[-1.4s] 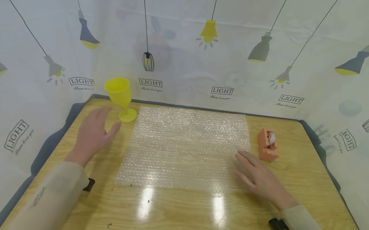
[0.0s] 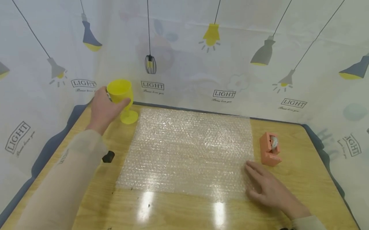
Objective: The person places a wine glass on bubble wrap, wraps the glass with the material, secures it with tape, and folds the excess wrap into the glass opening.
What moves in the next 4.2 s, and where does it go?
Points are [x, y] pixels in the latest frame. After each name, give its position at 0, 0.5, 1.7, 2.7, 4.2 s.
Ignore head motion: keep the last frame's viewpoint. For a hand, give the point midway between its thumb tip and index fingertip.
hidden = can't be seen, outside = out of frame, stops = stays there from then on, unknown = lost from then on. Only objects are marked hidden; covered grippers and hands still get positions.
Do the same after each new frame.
yellow plastic wine glass: [123, 101] [123, 101] [121, 102] [120, 105] [132, 115]
left hand: [123, 94] [125, 94] [121, 94] [121, 97] [133, 108]

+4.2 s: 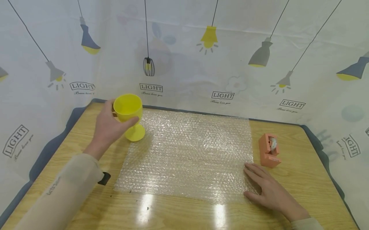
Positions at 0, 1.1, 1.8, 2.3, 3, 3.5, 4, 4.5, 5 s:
yellow plastic wine glass: [130, 117] [144, 125] [155, 128] [164, 132] [179, 139] [191, 143] [203, 147] [214, 150] [224, 154]
left hand: [132, 109] [148, 117] [159, 121] [168, 125] [182, 132] [194, 136] [206, 139] [216, 141] [226, 145]

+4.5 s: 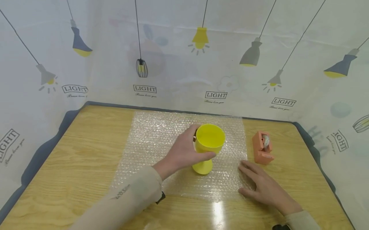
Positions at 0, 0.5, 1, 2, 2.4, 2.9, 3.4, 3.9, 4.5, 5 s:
yellow plastic wine glass: [208, 149] [218, 152] [225, 154] [231, 158] [232, 160] [236, 162] [236, 161] [235, 161] [237, 160] [238, 160]
left hand: [210, 140] [220, 143] [226, 144] [230, 143] [231, 142] [233, 146] [231, 145] [230, 142] [235, 149] [234, 148]
right hand: [236, 175] [238, 174] [241, 173] [240, 175] [240, 175] [240, 175] [241, 175] [247, 175] [244, 176] [244, 168]

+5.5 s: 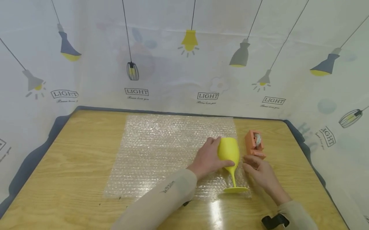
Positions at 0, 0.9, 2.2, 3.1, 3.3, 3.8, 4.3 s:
yellow plastic wine glass: [230, 159] [230, 159] [220, 159] [215, 158] [213, 158] [212, 159] [208, 159]
left hand: [226, 148] [226, 148] [214, 153] [207, 149] [207, 149] [206, 147] [201, 147]
right hand: [241, 159] [237, 162] [227, 155] [221, 154] [219, 154] [218, 152] [213, 152]

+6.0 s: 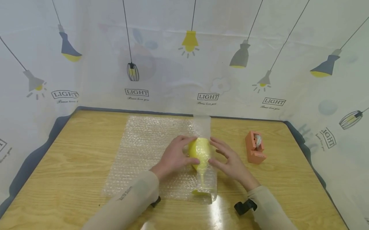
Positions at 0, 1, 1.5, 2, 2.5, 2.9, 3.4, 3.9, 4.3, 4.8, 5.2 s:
yellow plastic wine glass: [200, 159] [197, 158] [197, 158] [196, 158] [194, 158] [194, 158] [192, 158] [190, 158] [189, 158] [187, 159] [185, 159]
left hand: [198, 147] [192, 147] [190, 144] [188, 143] [191, 149] [191, 151] [188, 151] [185, 152] [183, 152] stops
right hand: [209, 149] [201, 149] [201, 149] [199, 150] [196, 150] [197, 147] [201, 146] [197, 145] stops

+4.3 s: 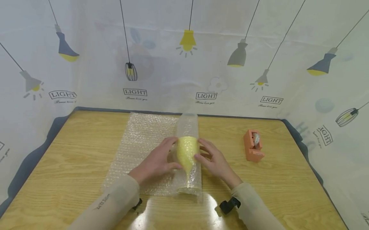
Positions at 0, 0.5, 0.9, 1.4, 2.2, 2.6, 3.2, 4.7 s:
yellow plastic wine glass: [188, 157] [186, 158] [184, 158] [184, 158] [182, 158] [179, 158] stops
left hand: [181, 151] [181, 150] [179, 150] [178, 152] [173, 145] [170, 143] [176, 142] [173, 145]
right hand: [197, 146] [196, 146] [194, 145] [191, 146] [186, 146] [183, 146] [180, 146] [187, 146]

